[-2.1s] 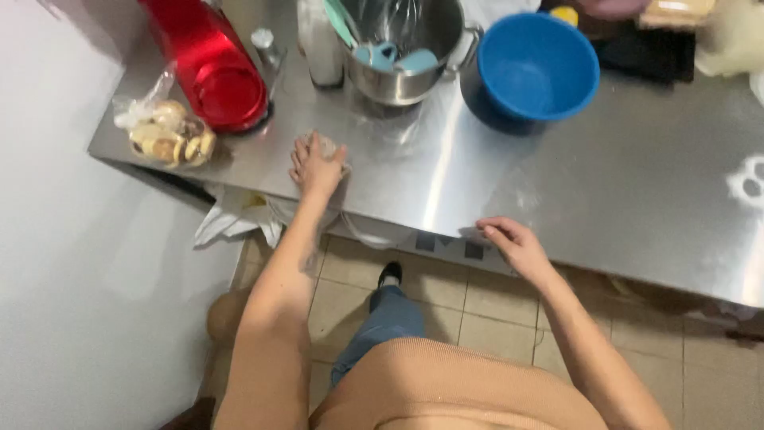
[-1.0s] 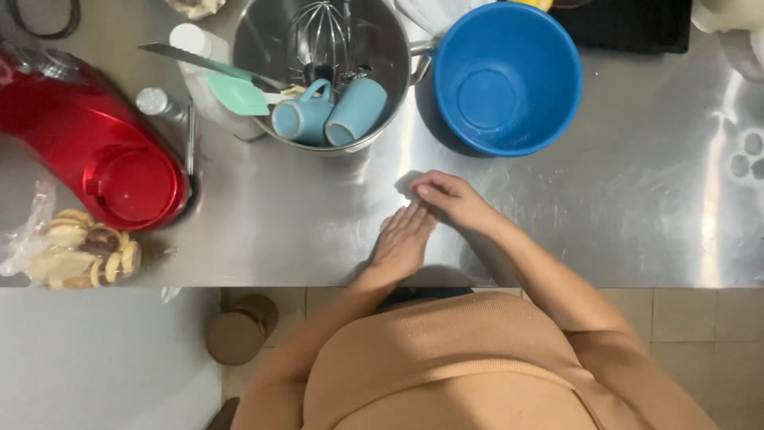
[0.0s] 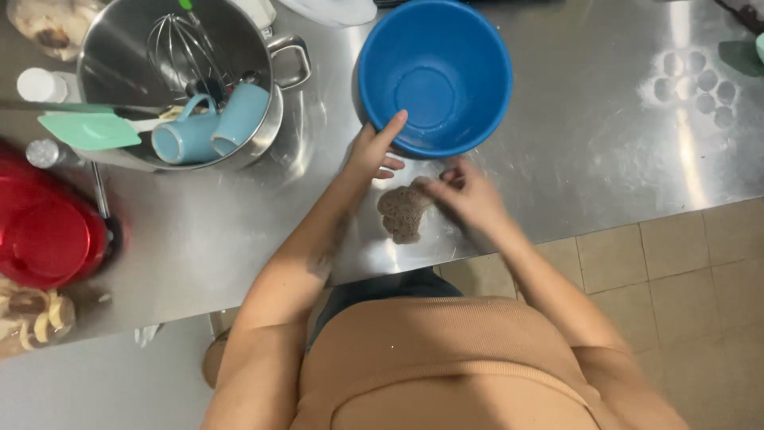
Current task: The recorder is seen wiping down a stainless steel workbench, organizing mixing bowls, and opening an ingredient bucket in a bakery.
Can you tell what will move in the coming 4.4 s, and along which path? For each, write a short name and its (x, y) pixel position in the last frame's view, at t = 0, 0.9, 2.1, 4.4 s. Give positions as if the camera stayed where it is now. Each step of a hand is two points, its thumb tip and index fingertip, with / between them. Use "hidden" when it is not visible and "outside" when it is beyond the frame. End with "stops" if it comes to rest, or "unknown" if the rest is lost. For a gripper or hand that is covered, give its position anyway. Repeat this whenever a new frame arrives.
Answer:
beige cleaning cloth: (403, 211) hidden (597, 107) (562, 74)
blue plastic bowl: (434, 79) (639, 86) outside outside
left hand: (402, 112)/(381, 119) (536, 150)/(530, 83) (647, 68)/(653, 1) outside
right hand: (428, 187)/(445, 165) (612, 70)/(649, 51) (584, 114)/(597, 81) unknown

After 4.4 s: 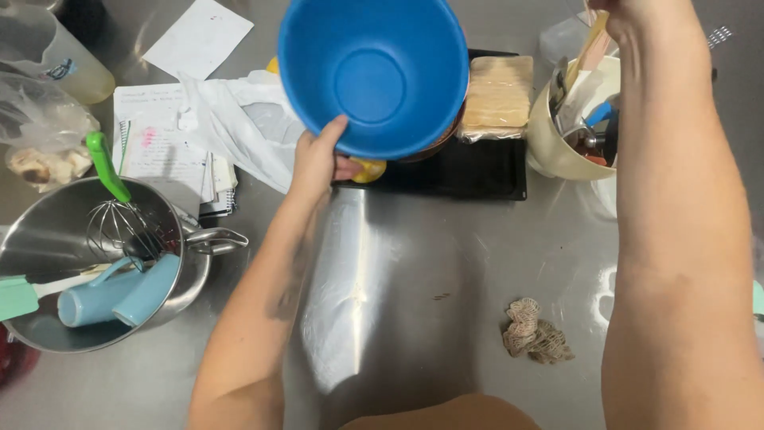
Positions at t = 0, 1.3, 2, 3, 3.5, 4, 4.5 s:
beige cleaning cloth: (534, 332) (504, 317) (431, 273) (262, 258) (508, 191) (366, 274) (486, 287)
left hand: (339, 122)/(336, 131) (333, 346)/(334, 332) (288, 375)/(274, 362) (257, 377)/(246, 361) (258, 372)/(245, 356) (263, 371)/(248, 356) (260, 377)/(246, 361)

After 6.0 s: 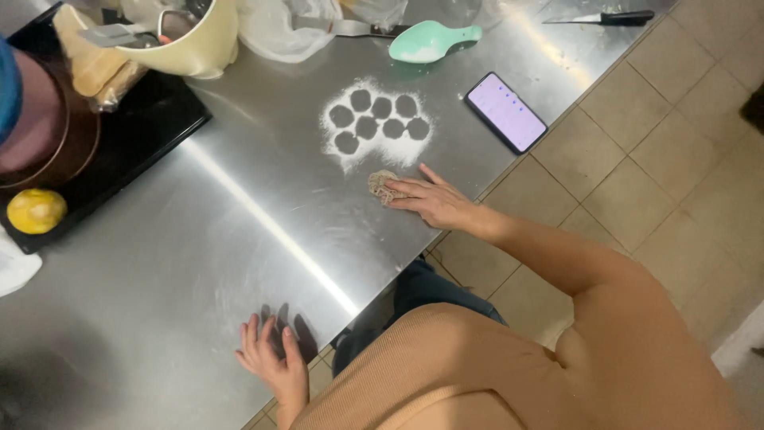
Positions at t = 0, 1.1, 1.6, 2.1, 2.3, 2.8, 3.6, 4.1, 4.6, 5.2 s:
beige cleaning cloth: (384, 186) (426, 168) stops
mint green scoop: (429, 42) (429, 19) (359, 65) (293, 211) (261, 234) (222, 258) (206, 252) (205, 255) (199, 242) (198, 243)
white ingredient bucket: hidden hidden hidden (234, 389) (234, 389) (234, 405) (225, 415) (251, 400) (249, 398) (247, 388)
round white bucket lid: hidden hidden hidden hidden (228, 388) (231, 406) (221, 417) (246, 402) (244, 400) (242, 391)
left hand: (288, 332)/(274, 321) (348, 275)/(335, 266) (333, 308)/(320, 302) outside (274, 427)/(268, 420) (224, 403)/(235, 400) (214, 413)/(218, 409) (244, 405)/(258, 398) (251, 403)/(261, 400) (246, 401)/(250, 400)
right hand: (422, 208)/(392, 205) (468, 28)/(460, 11) (407, 66)/(392, 44) (338, 202)/(323, 188) (307, 230)/(296, 216) (273, 256)/(264, 246) (252, 255)/(246, 244) (248, 258)/(241, 249) (241, 247)/(234, 238) (237, 249)/(229, 242)

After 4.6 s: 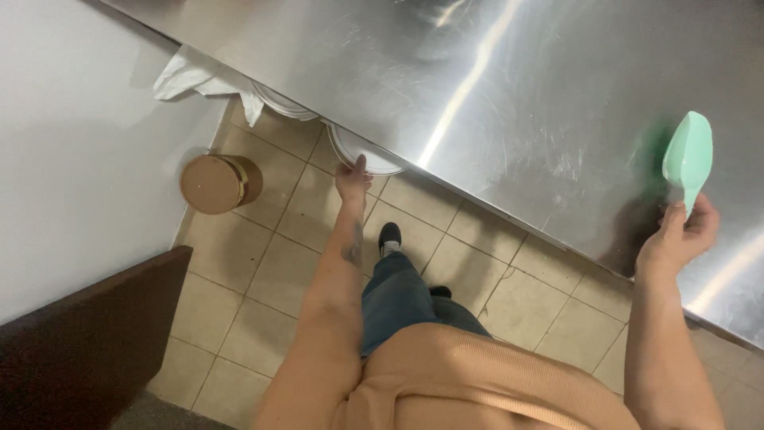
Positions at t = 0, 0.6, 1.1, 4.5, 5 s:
mint green scoop: (689, 156) (687, 154) (691, 147) outside outside
white ingredient bucket: (362, 152) (373, 148) (373, 144) (755, 193) (755, 193)
round white bucket lid: (363, 148) (373, 145) (373, 141) outside outside
left hand: (361, 157)/(357, 164) (363, 152)/(357, 152) (368, 158)/(362, 163) (740, 60)/(750, 15) unknown
right hand: (679, 206)/(690, 197) (679, 203)/(689, 194) (680, 198)/(703, 190) outside outside

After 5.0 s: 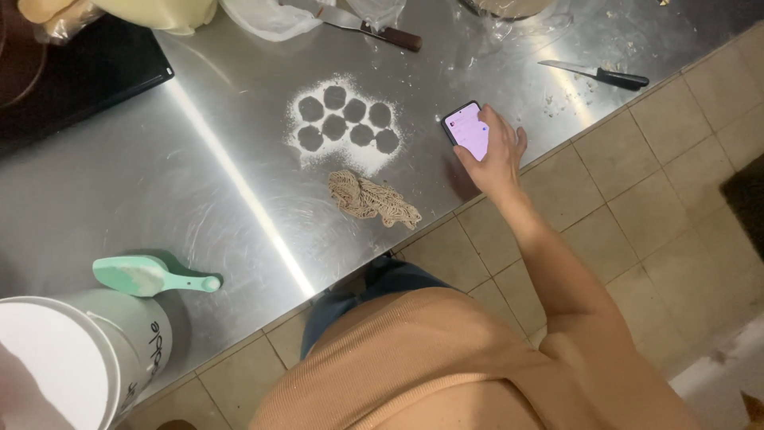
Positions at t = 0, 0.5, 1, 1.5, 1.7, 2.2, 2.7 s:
round white bucket lid: (38, 373) (38, 373) (38, 373) (38, 373) (38, 373) (78, 399) (67, 399)
black smartphone: (469, 133) (472, 146) (386, 177) (262, 185) (261, 183) (258, 195) (258, 195)
right hand: (458, 153)/(485, 110) (469, 179)/(501, 127) (383, 211)/(421, 143) (279, 210)/(268, 166) (277, 208)/(271, 165) (265, 221)/(280, 175) (271, 213)/(279, 169)

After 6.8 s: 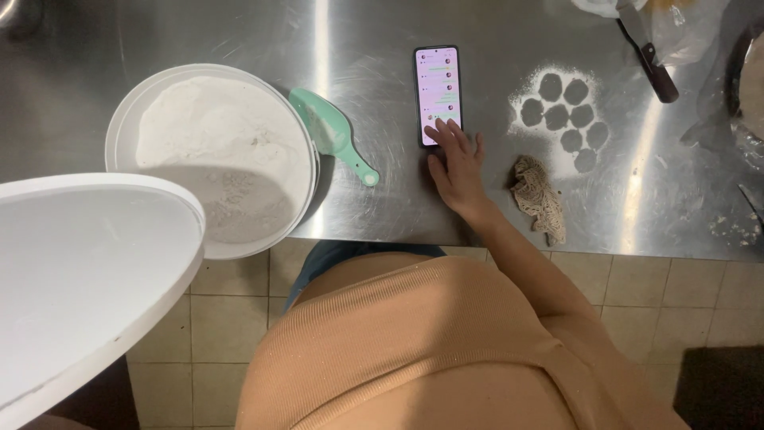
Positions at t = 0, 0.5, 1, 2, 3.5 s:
round white bucket lid: hidden hidden (58, 173) (128, 159) (9, 144)
right hand: (433, 157)/(440, 119) (464, 169)/(460, 154) (431, 191)/(425, 181) (383, 181)/(399, 142) (386, 151)/(381, 134)

